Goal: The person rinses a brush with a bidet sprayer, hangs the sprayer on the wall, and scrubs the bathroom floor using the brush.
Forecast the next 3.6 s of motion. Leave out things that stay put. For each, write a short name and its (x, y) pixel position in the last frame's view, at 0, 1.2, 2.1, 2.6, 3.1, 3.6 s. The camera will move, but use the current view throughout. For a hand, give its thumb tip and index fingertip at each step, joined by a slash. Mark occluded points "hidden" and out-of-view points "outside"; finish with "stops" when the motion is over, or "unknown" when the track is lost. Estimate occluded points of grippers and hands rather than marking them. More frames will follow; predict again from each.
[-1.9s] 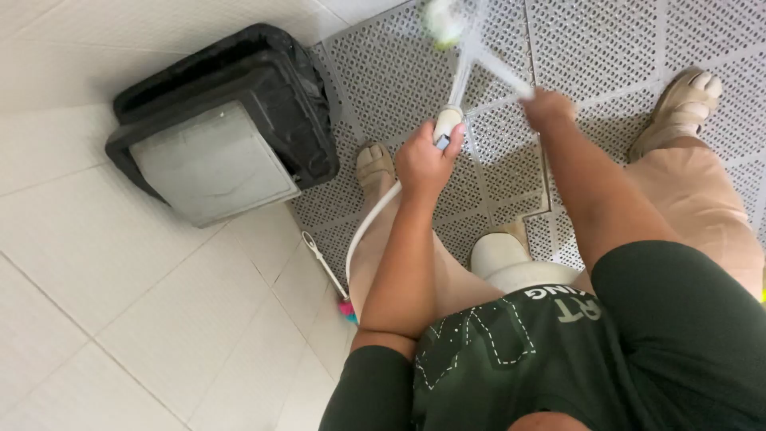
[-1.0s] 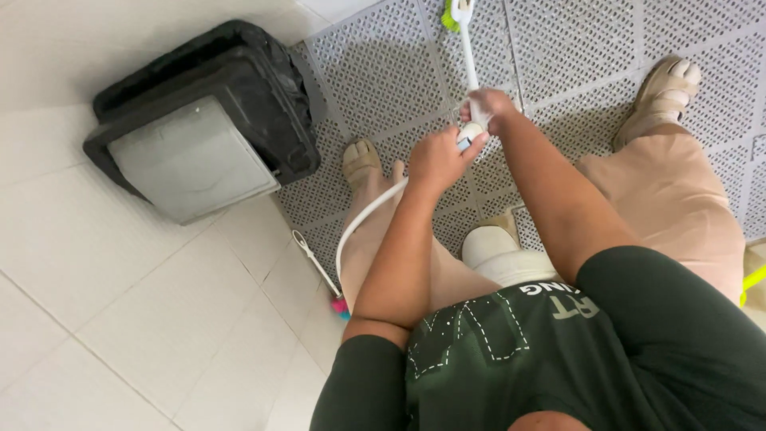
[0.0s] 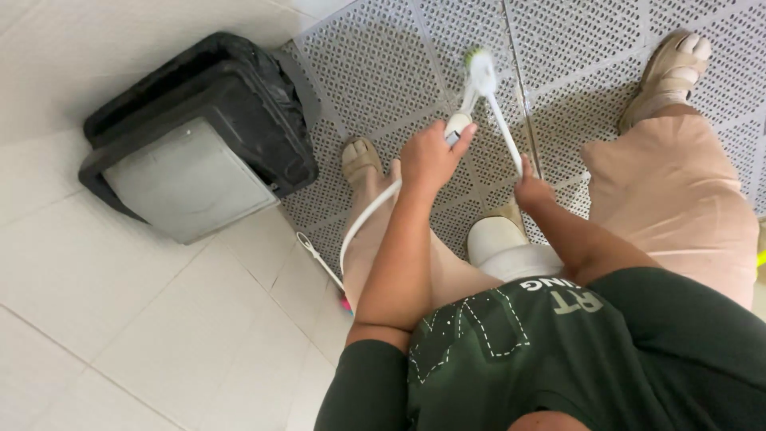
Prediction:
white long-handled brush with green bristles: (499, 117) (509, 74) (491, 84) (496, 59) (498, 60) (467, 74)
right hand: (517, 171)/(524, 141) (521, 134)/(533, 112) (511, 140)/(522, 116) (509, 151)/(523, 125) (506, 124)/(519, 106) (483, 135)/(493, 125)

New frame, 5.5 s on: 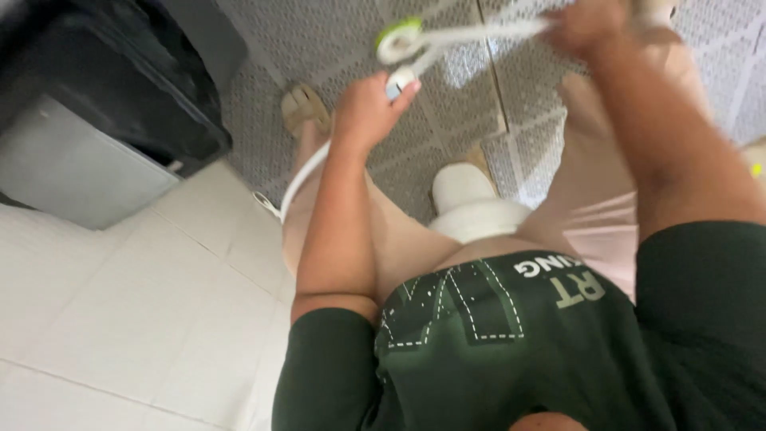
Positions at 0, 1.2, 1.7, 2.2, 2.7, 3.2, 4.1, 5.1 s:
white bidet sprayer: (399, 84) (388, 83) (388, 86) (394, 87) (392, 78) (394, 82) (382, 63) (383, 69)
white long-handled brush with green bristles: (473, 34) (490, 25) (490, 33) (495, 11) (463, 82) (503, 82) (449, 21) outside
left hand: (418, 87)/(390, 93) (406, 84)/(381, 96) (406, 85)/(382, 99) (411, 86)/(384, 97) (409, 78)/(385, 87) (411, 84)/(385, 94) (403, 63)/(375, 80) (404, 67)/(378, 82)
right hand: (552, 33)/(561, 22) (567, 5)/outside (553, 10)/(557, 1) outside (519, 93)/(516, 72) (565, 99)/(550, 81) (488, 89)/(486, 58) (470, 40)/(482, 33)

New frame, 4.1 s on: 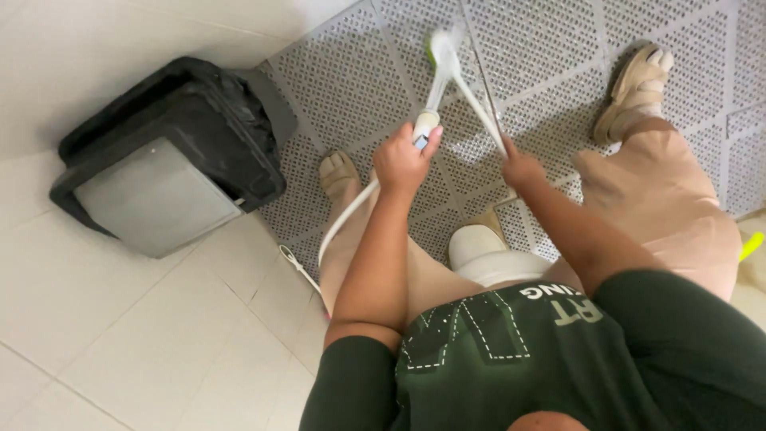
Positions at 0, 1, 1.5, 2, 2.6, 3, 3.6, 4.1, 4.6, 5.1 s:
white long-handled brush with green bristles: (472, 101) (467, 58) (470, 41) (445, 43) (441, 42) (440, 83) (430, 58) (433, 62) (445, 76) (469, 105)
right hand: (505, 157)/(503, 132) (489, 117)/(498, 111) (484, 120)/(497, 110) (467, 107)/(475, 100) (464, 106)/(469, 106) (466, 134)/(474, 126) (457, 113)/(466, 111) (458, 119)/(465, 113) (472, 133)/(483, 126) (496, 158)/(507, 151)

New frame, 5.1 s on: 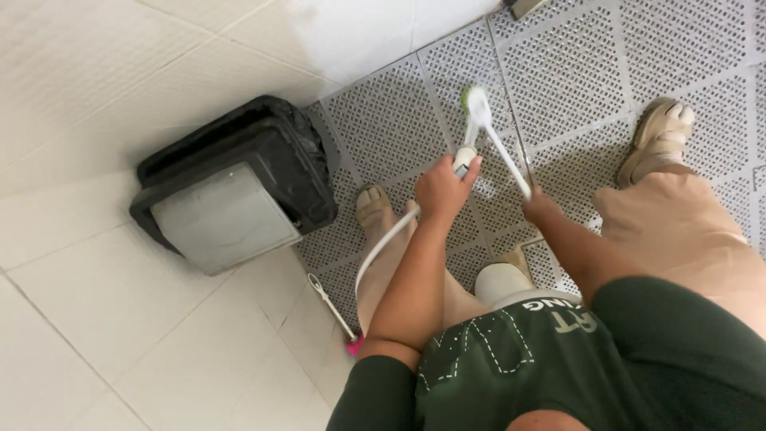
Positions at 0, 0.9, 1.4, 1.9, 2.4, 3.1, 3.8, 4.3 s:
white bidet sprayer: (463, 162) (466, 165) (469, 169) (468, 173) (465, 169) (448, 167) (454, 162) (394, 213)
white long-handled brush with green bristles: (498, 144) (510, 142) (508, 130) (502, 97) (474, 99) (478, 142) (486, 156) (533, 170)
left hand: (480, 161)/(457, 172) (485, 163)/(460, 173) (486, 169)/(461, 180) (486, 173)/(460, 182) (483, 171)/(458, 179) (466, 166)/(442, 178) (472, 165)/(448, 169) (414, 214)/(392, 218)
right hand: (522, 195)/(532, 189) (528, 199)/(539, 194) (519, 183)/(533, 174) (514, 159)/(525, 157) (496, 162)/(509, 156) (507, 199)/(507, 185) (517, 200)/(520, 188) (561, 213)/(569, 216)

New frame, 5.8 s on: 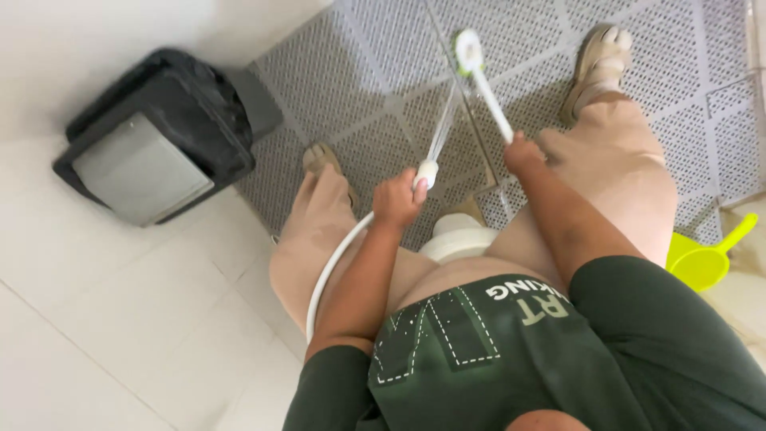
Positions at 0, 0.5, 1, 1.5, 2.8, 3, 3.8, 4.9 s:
white bidet sprayer: (425, 177) (418, 173) (415, 171) (409, 166) (391, 147) (395, 148) stops
white long-handled brush with green bristles: (487, 93) (460, 114) (474, 113) (474, 116) (478, 77) (441, 109) (466, 66) (453, 65)
left hand: (426, 181)/(414, 181) (418, 173)/(406, 178) (416, 171)/(405, 176) (412, 168)/(400, 172) (394, 151)/(385, 156) (398, 153)/(389, 151) (402, 156)/(392, 151) (405, 156)/(395, 149)
right hand: (506, 138)/(517, 137) (488, 142)/(496, 145) (496, 153)/(502, 150) (494, 159)/(505, 158) (496, 126)/(510, 129) (468, 148)/(479, 145) (485, 119)/(499, 120) (477, 113)/(489, 111)

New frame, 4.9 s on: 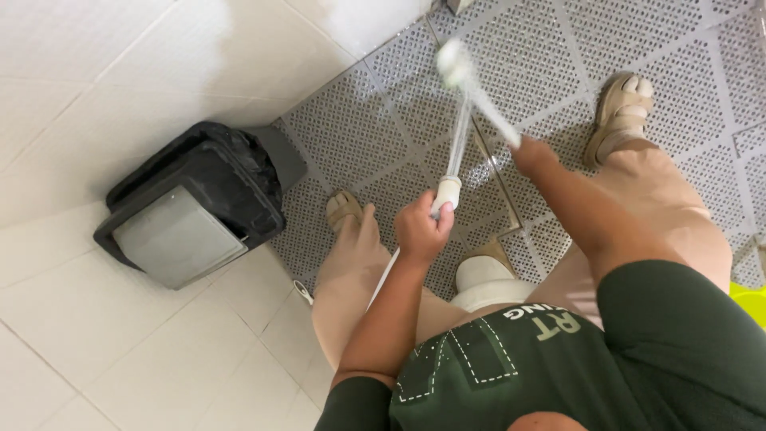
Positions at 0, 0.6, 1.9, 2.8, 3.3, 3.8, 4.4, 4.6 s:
white long-handled brush with green bristles: (481, 101) (470, 136) (511, 130) (498, 108) (496, 101) (510, 97) (512, 125) (502, 134)
left hand: (451, 204)/(439, 196) (454, 204)/(442, 199) (459, 206)/(448, 202) (461, 208)/(448, 204) stops
right hand: (509, 146)/(521, 142) (517, 164)/(530, 161) (541, 178)/(557, 174) (516, 155)/(518, 138) (510, 148)/(514, 129) (521, 145)/(528, 122) (520, 186)/(532, 161) (509, 192)/(525, 174)

